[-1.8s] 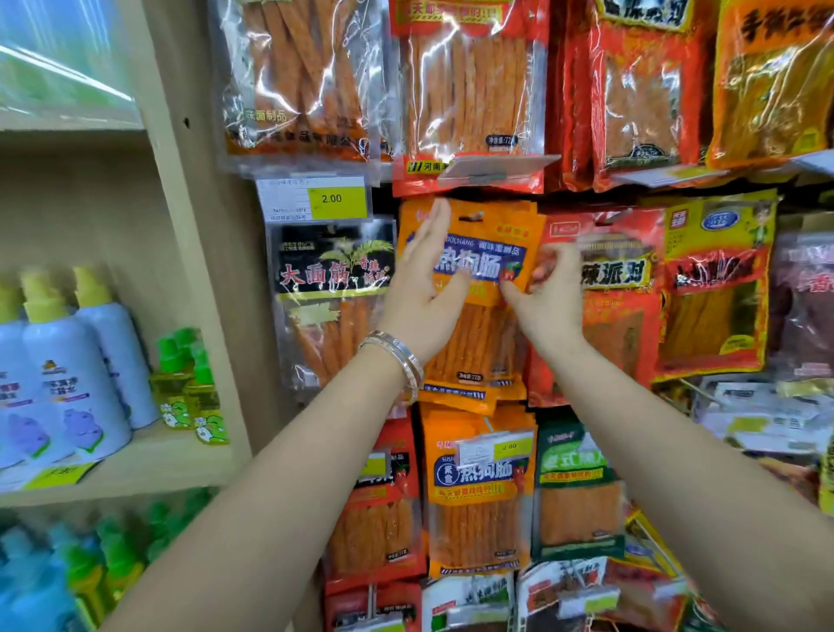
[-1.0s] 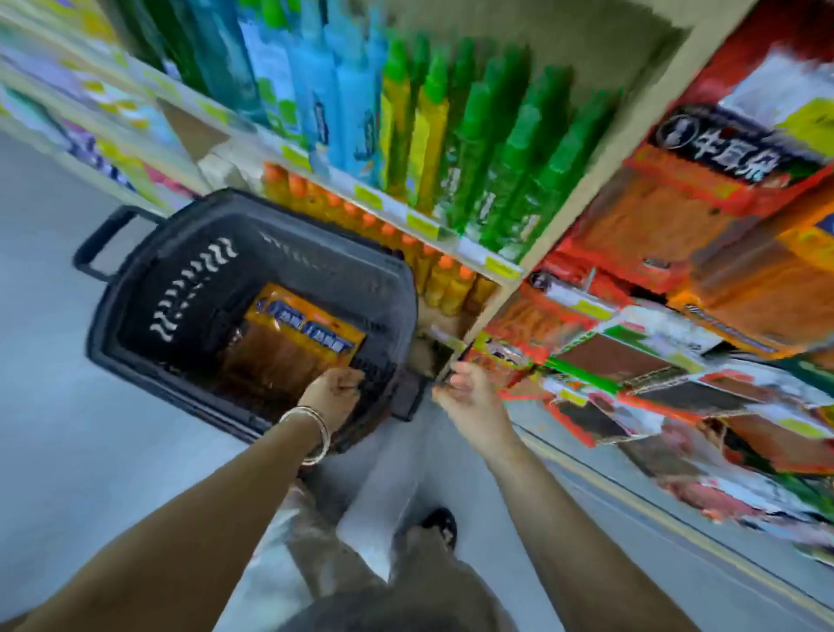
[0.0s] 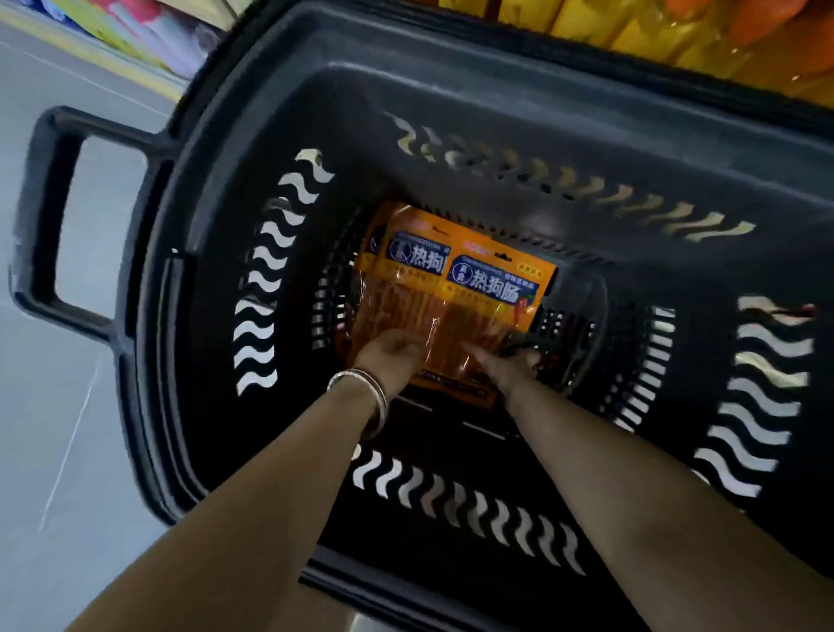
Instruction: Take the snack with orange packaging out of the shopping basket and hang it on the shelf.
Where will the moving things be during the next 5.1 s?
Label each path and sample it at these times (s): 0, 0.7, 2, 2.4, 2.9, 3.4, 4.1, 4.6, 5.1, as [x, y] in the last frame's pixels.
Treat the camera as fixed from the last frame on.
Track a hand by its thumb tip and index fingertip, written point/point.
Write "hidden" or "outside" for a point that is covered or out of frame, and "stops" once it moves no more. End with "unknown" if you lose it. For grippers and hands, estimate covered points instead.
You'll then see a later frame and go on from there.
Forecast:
orange snack packet: [480, 319] [494, 320] [487, 305] [554, 345] hidden hidden hidden hidden hidden
orange snack packet: [407, 289] [410, 290] [351, 327] [367, 301] outside hidden hidden hidden hidden
left hand: [419, 347]/[427, 349] [404, 328]/[413, 323] [336, 327]/[316, 319] [367, 318]/[347, 304] unknown
right hand: [462, 339]/[521, 355] [482, 342]/[497, 346] [460, 319]/[497, 327] [538, 348]/[569, 352] outside unknown

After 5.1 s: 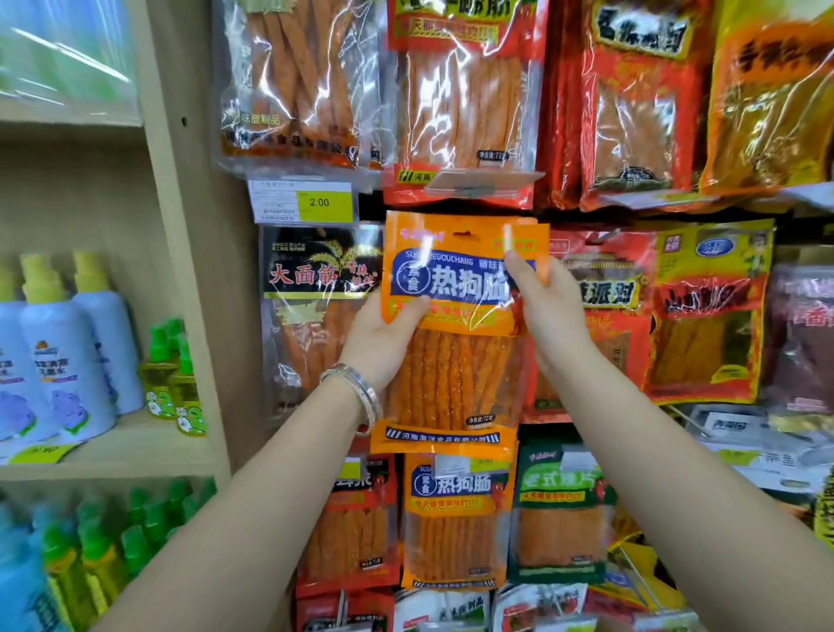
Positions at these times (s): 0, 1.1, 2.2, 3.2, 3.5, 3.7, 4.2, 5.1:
orange snack packet: [452, 332] [456, 310] [400, 391] stops
left hand: [430, 295]/[424, 287] [435, 396]/[432, 312] outside outside outside outside outside outside
right hand: [510, 250]/[504, 272] [480, 389]/[485, 320] outside outside outside outside outside outside

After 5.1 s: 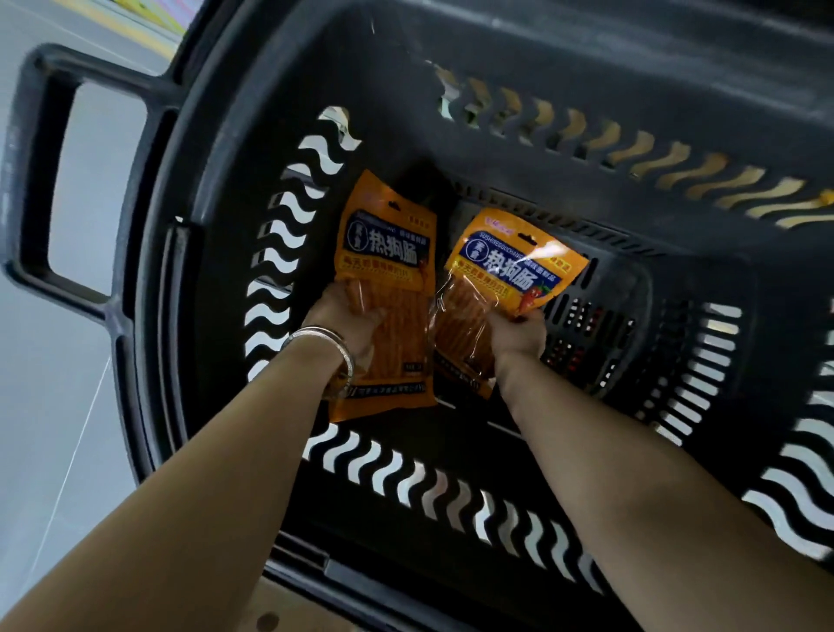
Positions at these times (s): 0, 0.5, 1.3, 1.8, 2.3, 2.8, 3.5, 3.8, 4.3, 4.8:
orange snack packet: [384, 300] [491, 340] hidden hidden hidden hidden hidden hidden hidden hidden
orange snack packet: [498, 300] [697, 352] hidden hidden hidden hidden hidden hidden hidden hidden
left hand: [385, 305]/[360, 289] [502, 332]/[474, 337] unknown
right hand: [484, 301]/[508, 305] [733, 396]/[707, 372] unknown

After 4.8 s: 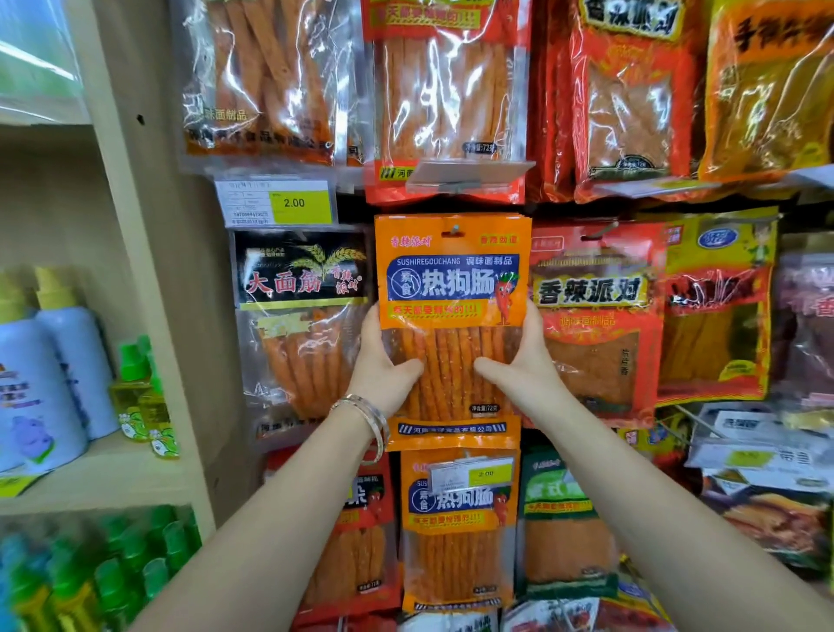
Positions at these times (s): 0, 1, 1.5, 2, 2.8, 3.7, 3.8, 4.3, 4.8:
red snack packet: [597, 323] [598, 326] [604, 330] [614, 337] [620, 327] stops
yellow snack packet: [713, 308] [713, 308] [713, 308] [713, 308] [713, 308] [684, 313] [678, 312] [722, 328] [725, 326]
left hand: [418, 359]/[397, 297] [555, 351]/[551, 297] [533, 332]/[501, 285] [532, 324]/[501, 286] [621, 349]/[619, 320] [682, 331]/[676, 299] [680, 331]/[674, 299] [693, 326]/[672, 286] [709, 326]/[685, 312]
right hand: [471, 358]/[509, 289] [616, 300]/[630, 283] [617, 284]/[619, 280] [635, 288]/[623, 287] [716, 314]/[744, 286] [725, 273]/[723, 263] [726, 276]/[717, 268] [760, 277]/[757, 266] [774, 296]/[804, 261]

